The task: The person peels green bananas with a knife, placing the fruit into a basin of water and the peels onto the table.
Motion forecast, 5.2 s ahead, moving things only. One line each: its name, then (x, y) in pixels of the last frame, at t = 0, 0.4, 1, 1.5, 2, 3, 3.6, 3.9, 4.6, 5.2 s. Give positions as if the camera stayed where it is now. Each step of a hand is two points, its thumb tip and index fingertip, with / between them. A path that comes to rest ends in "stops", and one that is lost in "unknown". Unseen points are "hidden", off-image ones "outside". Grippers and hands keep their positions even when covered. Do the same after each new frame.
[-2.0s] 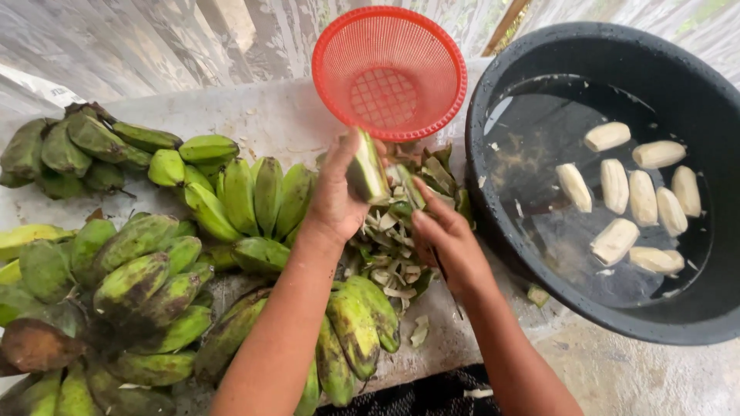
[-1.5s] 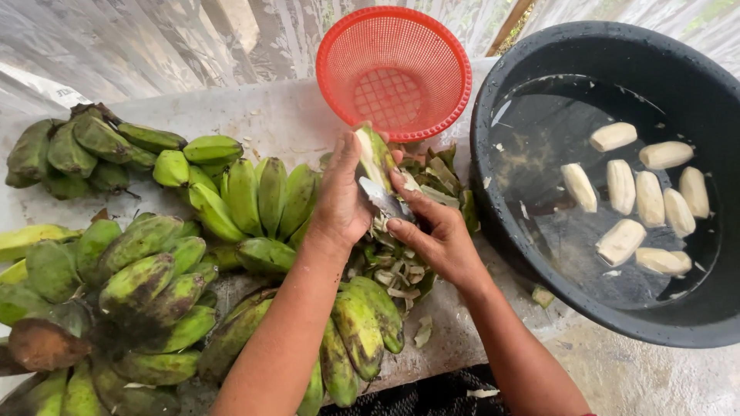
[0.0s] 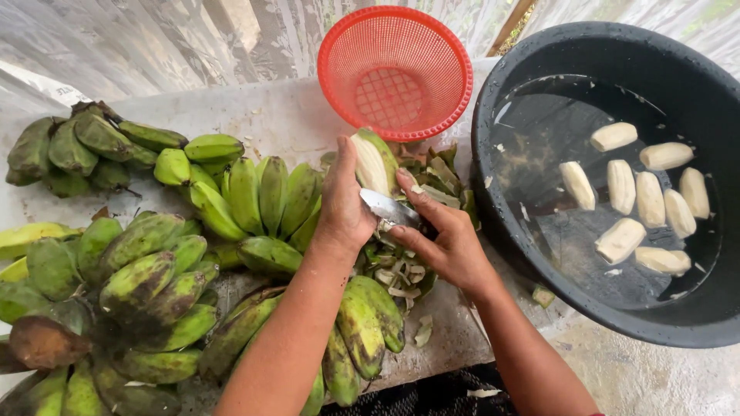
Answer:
green banana being peeled: (373, 164) (380, 174) (398, 178) (408, 179) (391, 180) (387, 183) (365, 174) (377, 179) (376, 184) (375, 178)
steel kitchen knife: (414, 226) (419, 233) (429, 228) (430, 220) (441, 233) (437, 238) (437, 257) (411, 242) (422, 239) (446, 255)
left hand: (336, 138)/(370, 130) (356, 142)/(383, 136) (370, 151)/(405, 140) (421, 166)/(405, 131) (356, 143)/(392, 140) (351, 144)/(392, 146) (328, 139)/(359, 143) (346, 142)/(375, 149) (350, 148)/(365, 149) (339, 134)/(374, 143)
right hand: (394, 233)/(401, 177) (404, 229)/(404, 184) (414, 210)/(417, 162) (435, 188)/(416, 172) (436, 199)/(417, 174) (441, 209)/(417, 189) (430, 232)/(404, 208) (393, 243)/(400, 183) (430, 208)/(413, 195) (438, 221)/(440, 182)

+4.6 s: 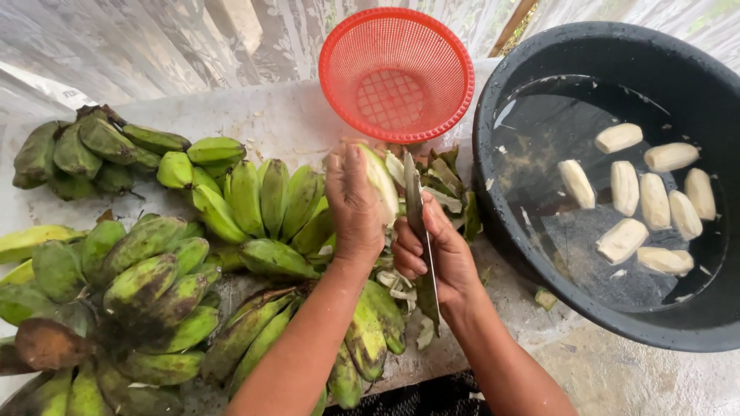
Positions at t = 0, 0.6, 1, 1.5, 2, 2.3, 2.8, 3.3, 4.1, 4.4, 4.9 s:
green banana being peeled: (377, 185) (376, 179) (393, 184) (397, 186) (391, 193) (387, 182) (391, 191) (402, 170) (385, 167) stops
steel kitchen knife: (423, 240) (447, 256) (424, 234) (424, 230) (446, 229) (414, 234) (429, 238) (436, 232) (421, 234) (426, 229) (421, 226)
left hand: (350, 149)/(366, 150) (340, 135)/(375, 143) (372, 147)/(391, 159) (392, 159)/(389, 161) (357, 143)/(394, 157) (352, 146)/(384, 158) (367, 153)/(389, 163) (410, 168)/(408, 152) (360, 147)/(392, 146) (355, 143)/(391, 151) (352, 146)/(385, 153)
right hand: (431, 209)/(414, 196) (439, 222)/(442, 183) (411, 213)/(406, 169) (429, 198)/(416, 187) (450, 186)/(417, 186) (402, 220)/(406, 175) (437, 212)/(417, 196) (430, 204)/(420, 169) (411, 230)/(414, 178) (404, 229)/(411, 181) (404, 224)/(411, 183)

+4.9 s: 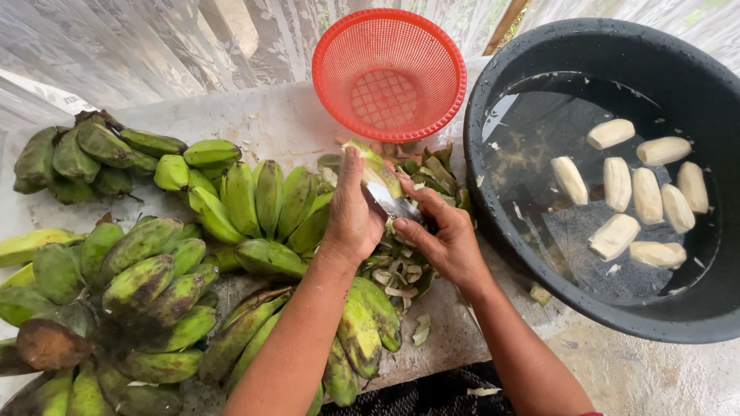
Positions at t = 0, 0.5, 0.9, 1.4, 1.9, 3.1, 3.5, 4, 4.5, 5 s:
green banana being peeled: (375, 172) (372, 174) (384, 176) (400, 169) (393, 165) (385, 171) (387, 173) (388, 167) (392, 169) (393, 178)
steel kitchen knife: (414, 226) (407, 247) (427, 247) (431, 235) (431, 219) (423, 227) (428, 232) (420, 229) (432, 231) (439, 239)
left hand: (344, 149)/(377, 156) (348, 158)/(372, 155) (356, 151)/(387, 150) (398, 166)/(408, 144) (371, 158)/(395, 138) (361, 151)/(386, 142) (365, 157)/(385, 140) (379, 160)/(387, 134) (366, 157)/(393, 135) (364, 155)/(390, 143)
right hand: (397, 225)/(403, 185) (405, 212)/(402, 200) (414, 214)/(409, 192) (434, 200)/(425, 177) (449, 181)/(419, 164) (409, 226)/(411, 183) (430, 213)/(422, 188) (410, 211)/(414, 172) (443, 200)/(422, 183) (453, 201)/(437, 234)

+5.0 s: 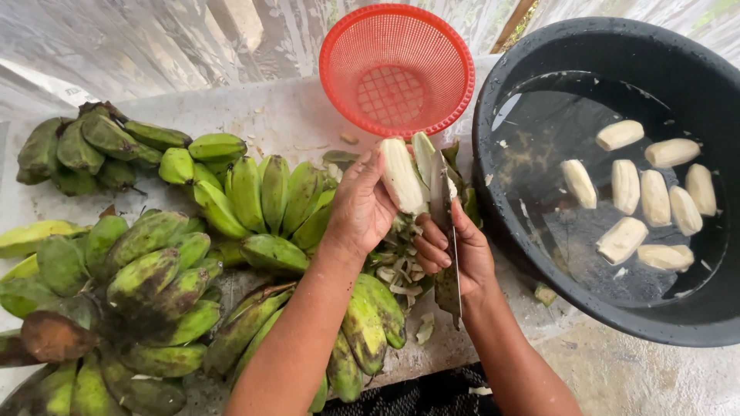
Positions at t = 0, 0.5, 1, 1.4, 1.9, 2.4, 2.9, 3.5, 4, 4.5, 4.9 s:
green banana being peeled: (401, 176) (369, 166) (385, 183) (399, 189) (401, 197) (394, 205) (393, 185) (385, 178) (385, 186) (394, 196) (394, 192)
steel kitchen knife: (446, 238) (462, 248) (435, 253) (430, 249) (443, 234) (444, 238) (460, 265) (461, 272) (447, 252) (454, 234) (458, 247)
left hand: (373, 152)/(399, 140) (348, 141)/(374, 135) (370, 148)/(397, 141) (390, 157)/(419, 159) (400, 164)/(421, 162) (398, 168)/(402, 171) (385, 167)/(401, 152) (377, 166)/(386, 138) (380, 176)/(400, 152) (391, 194)/(402, 171) (396, 183)/(406, 160)
right hand: (461, 200)/(444, 233) (479, 229)/(459, 213) (417, 253)/(438, 186) (407, 256)/(425, 176) (421, 228)/(427, 172) (428, 226)/(425, 180) (463, 222)/(416, 216) (436, 240)/(430, 205) (442, 222)/(436, 180) (454, 214)/(436, 201) (438, 219)/(434, 182)

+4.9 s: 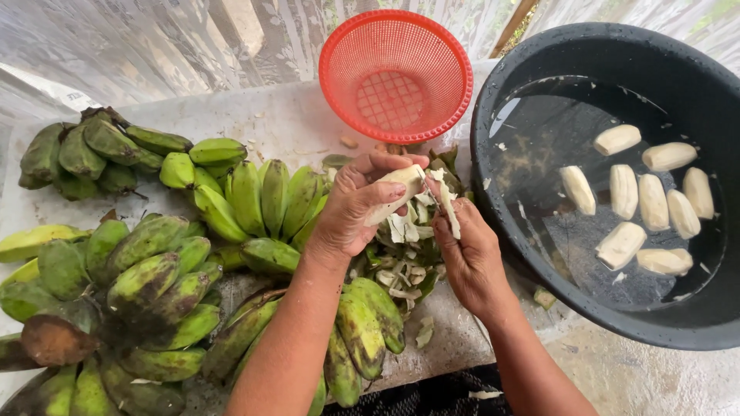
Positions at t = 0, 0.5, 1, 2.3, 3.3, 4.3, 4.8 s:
steel kitchen knife: (457, 248) (440, 262) (439, 234) (439, 234) (436, 239) (445, 238) (437, 248)
left hand: (395, 186)/(405, 163) (379, 167)/(408, 149) (383, 163)/(407, 149) (387, 161)/(410, 155) (386, 165)/(410, 157) (385, 175)/(388, 143) (387, 173)/(391, 148)
right hand: (437, 221)/(433, 184) (432, 223)/(419, 230) (429, 199)/(429, 213) (433, 199)/(436, 219) (415, 218)/(416, 227) (431, 206)/(432, 226) (419, 218)/(417, 233)

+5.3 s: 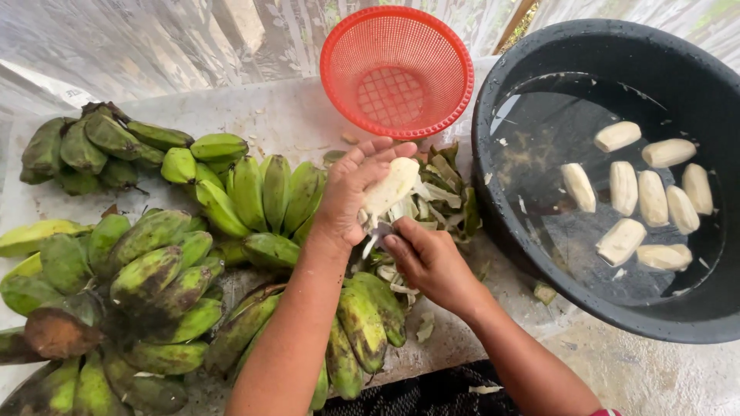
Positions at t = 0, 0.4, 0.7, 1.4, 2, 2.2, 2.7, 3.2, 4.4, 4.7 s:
steel kitchen knife: (419, 263) (440, 225) (446, 217) (434, 233) (423, 238) (422, 244) (437, 222) (420, 245) (432, 237) (432, 222)
left hand: (384, 165)/(390, 141) (392, 162)/(405, 149) (385, 158)/(410, 148) (349, 144)/(406, 157) (361, 148)/(398, 151) (367, 150)/(394, 150) (368, 148)/(394, 146) (379, 153)/(399, 145) (376, 153)/(402, 142) (382, 155)/(409, 149)
right hand: (393, 239)/(396, 248) (430, 192)/(432, 210) (437, 182)/(439, 203) (415, 199)/(418, 216) (400, 217)/(400, 223) (400, 220)/(403, 229) (422, 197)/(423, 215) (390, 225)/(399, 233) (409, 208)/(406, 215) (413, 194)/(414, 206)

